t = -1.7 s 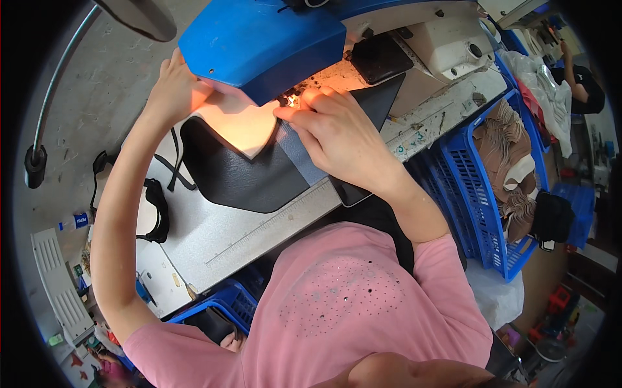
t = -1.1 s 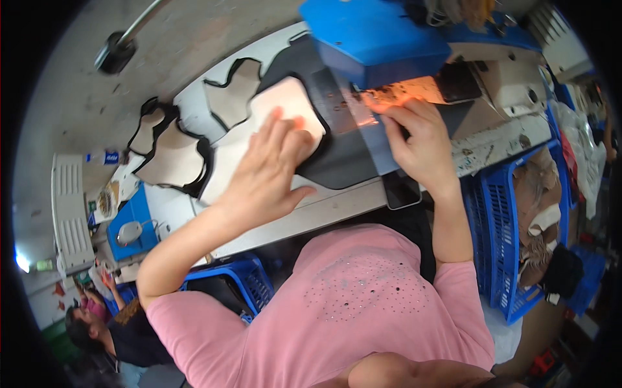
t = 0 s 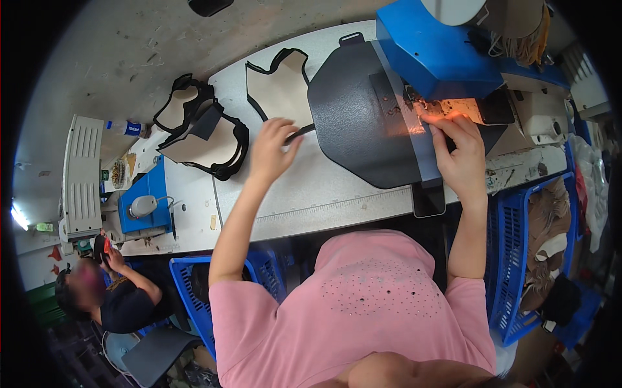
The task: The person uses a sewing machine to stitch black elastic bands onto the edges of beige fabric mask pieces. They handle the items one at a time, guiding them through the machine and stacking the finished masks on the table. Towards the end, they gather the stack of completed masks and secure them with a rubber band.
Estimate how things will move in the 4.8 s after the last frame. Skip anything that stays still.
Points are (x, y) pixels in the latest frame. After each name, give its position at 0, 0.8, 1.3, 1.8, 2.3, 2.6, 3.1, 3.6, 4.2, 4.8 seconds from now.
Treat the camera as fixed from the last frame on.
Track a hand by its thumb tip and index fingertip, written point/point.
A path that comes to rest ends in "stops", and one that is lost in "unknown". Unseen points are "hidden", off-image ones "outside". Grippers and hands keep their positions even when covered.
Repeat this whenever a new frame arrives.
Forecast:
beige fabric piece with black edging: (279, 93) (351, 147) (404, 185) (403, 178) (399, 144) (389, 108) (356, 72) (381, 133) (353, 121) (414, 148)
left hand: (293, 136)/(291, 130) (373, 208)/(375, 200) (402, 183)/(401, 135) (411, 159)/(410, 124) (406, 144)/(399, 109) (389, 130)/(393, 108) (368, 107)/(386, 98) (393, 146)/(397, 120) (365, 104)/(383, 93) (386, 121)/(378, 93)
right hand: (435, 130)/(429, 120) (393, 151)/(390, 129) (419, 149)/(421, 114) (427, 128)/(419, 109) (429, 128)/(428, 115) (429, 127)/(428, 114) (441, 139)/(439, 129) (433, 141)/(429, 132) (437, 139)/(431, 128) (429, 146)/(425, 133)

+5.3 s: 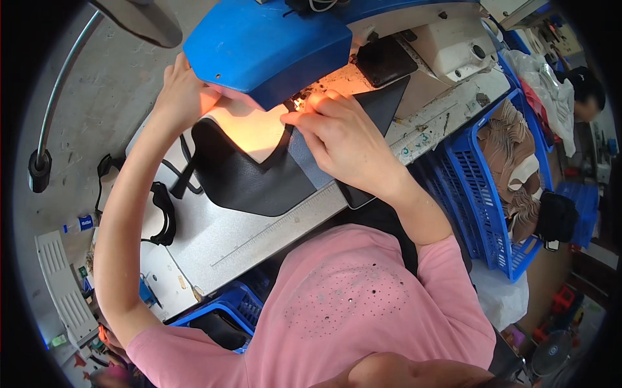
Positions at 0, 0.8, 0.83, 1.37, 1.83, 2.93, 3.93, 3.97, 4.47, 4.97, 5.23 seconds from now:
beige fabric piece with black edging: (238, 121) (199, 196) (193, 203) (139, 215) (150, 219) (152, 222) (151, 217) (152, 217) (143, 219) stops
left hand: (221, 88)/(221, 71) (211, 218)/(207, 184) (195, 219)/(188, 187) (175, 232)/(165, 215) (136, 218)/(129, 214) (138, 211)/(131, 206) (136, 199)/(124, 190) (134, 198)/(123, 191) (154, 204)/(142, 195) (189, 188)/(169, 182) (216, 172)/(200, 158)
right hand: (306, 128)/(291, 118) (319, 122)/(307, 114) (320, 121)/(309, 113) (325, 118)/(309, 108) stops

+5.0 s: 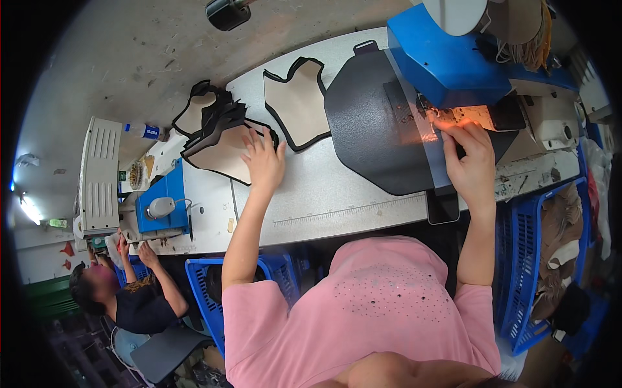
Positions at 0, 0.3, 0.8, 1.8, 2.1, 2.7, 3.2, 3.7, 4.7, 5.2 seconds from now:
beige fabric piece with black edging: (296, 104) (296, 104) (297, 101) (332, 109) (397, 183) (420, 188) (420, 175) (416, 134) (394, 134) (404, 130)
left hand: (281, 143)/(264, 129) (316, 140)/(307, 121) (331, 136)/(330, 130) (314, 141)/(317, 138) (393, 188)/(403, 171) (414, 162)/(418, 130) (422, 153)/(413, 126) (418, 149)/(411, 115) (401, 134)/(410, 118) (400, 135)/(415, 116)
right hand: (447, 136)/(439, 122) (448, 136)/(440, 122) (448, 136)/(441, 124) (427, 141)/(424, 127) (416, 169)/(410, 149) (438, 144)/(433, 120) (443, 138)/(441, 124) (445, 138)/(445, 126) (449, 151)/(448, 140) (445, 138)/(440, 127)

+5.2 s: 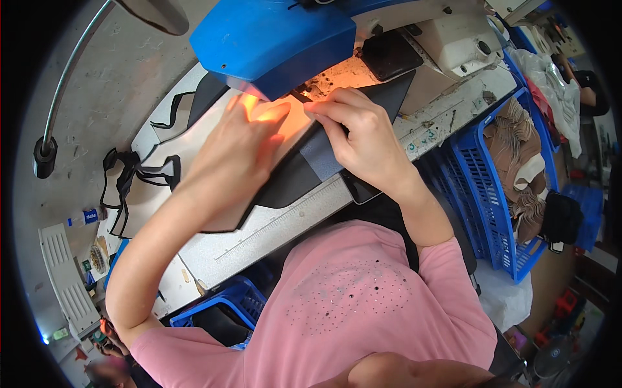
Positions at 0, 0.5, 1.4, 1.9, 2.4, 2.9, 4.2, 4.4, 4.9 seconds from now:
beige fabric piece with black edging: (224, 160) (230, 171) (260, 139) (219, 118) (202, 188) (145, 213) (148, 209) stops
beige fabric piece with black edging: (173, 116) (173, 116) (173, 116) (173, 116) (173, 116) (173, 116) (160, 167) (217, 209) (297, 200)
left hand: (272, 138)/(282, 110) (252, 132)/(272, 99) (268, 112)/(255, 101) (217, 102)/(205, 82) (216, 224)/(218, 189) (167, 236)/(162, 214) (183, 175)/(186, 175) (291, 227)/(289, 221) (310, 181)/(294, 134)
right hand: (323, 117)/(313, 109) (339, 126)/(328, 118) (314, 128)/(304, 118) (317, 127)/(306, 117) (324, 121)/(317, 114) (328, 116)/(321, 110) (317, 123)/(312, 113) (286, 161)/(277, 139) (321, 144)/(307, 114)

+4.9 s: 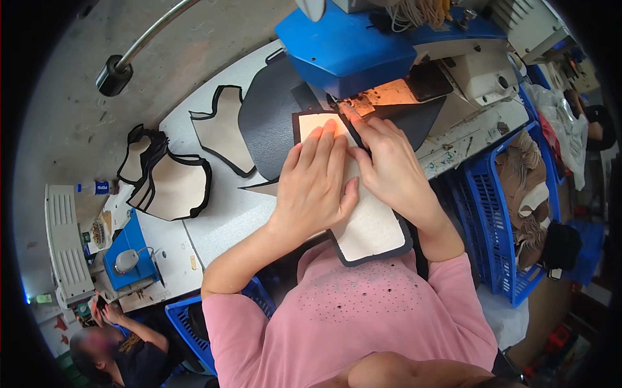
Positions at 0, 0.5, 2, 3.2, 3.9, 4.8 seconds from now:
beige fabric piece with black edging: (340, 189) (327, 183) (253, 129) (292, 174) (303, 142) (267, 144)
left hand: (345, 180)/(339, 135) (346, 152)/(339, 123) (300, 127)/(316, 107) (316, 131)/(326, 106) (320, 114)/(307, 95) (296, 204)/(286, 182)
right hand: (361, 148)/(352, 119) (359, 123)/(354, 110) (370, 129)/(367, 122) (375, 130)/(369, 122) (357, 132)/(350, 124) (362, 126)/(357, 121)

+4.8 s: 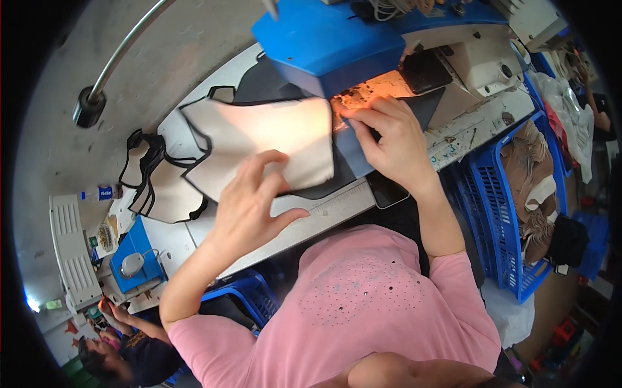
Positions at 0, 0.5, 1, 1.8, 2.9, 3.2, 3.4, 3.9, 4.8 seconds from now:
beige fabric piece with black edging: (260, 145) (118, 197) (174, 184) stops
beige fabric piece with black edging: (222, 95) (222, 95) (222, 95) (255, 175) (322, 172) (309, 156) (287, 134) (254, 93) (266, 139)
left hand: (292, 205)/(280, 184) (136, 209)/(120, 197) (234, 176)/(227, 166) (311, 211)/(310, 203) (346, 156)/(337, 121) (354, 156)/(328, 114) (338, 142)/(322, 110) (296, 117)/(304, 105) (301, 123)/(311, 105)

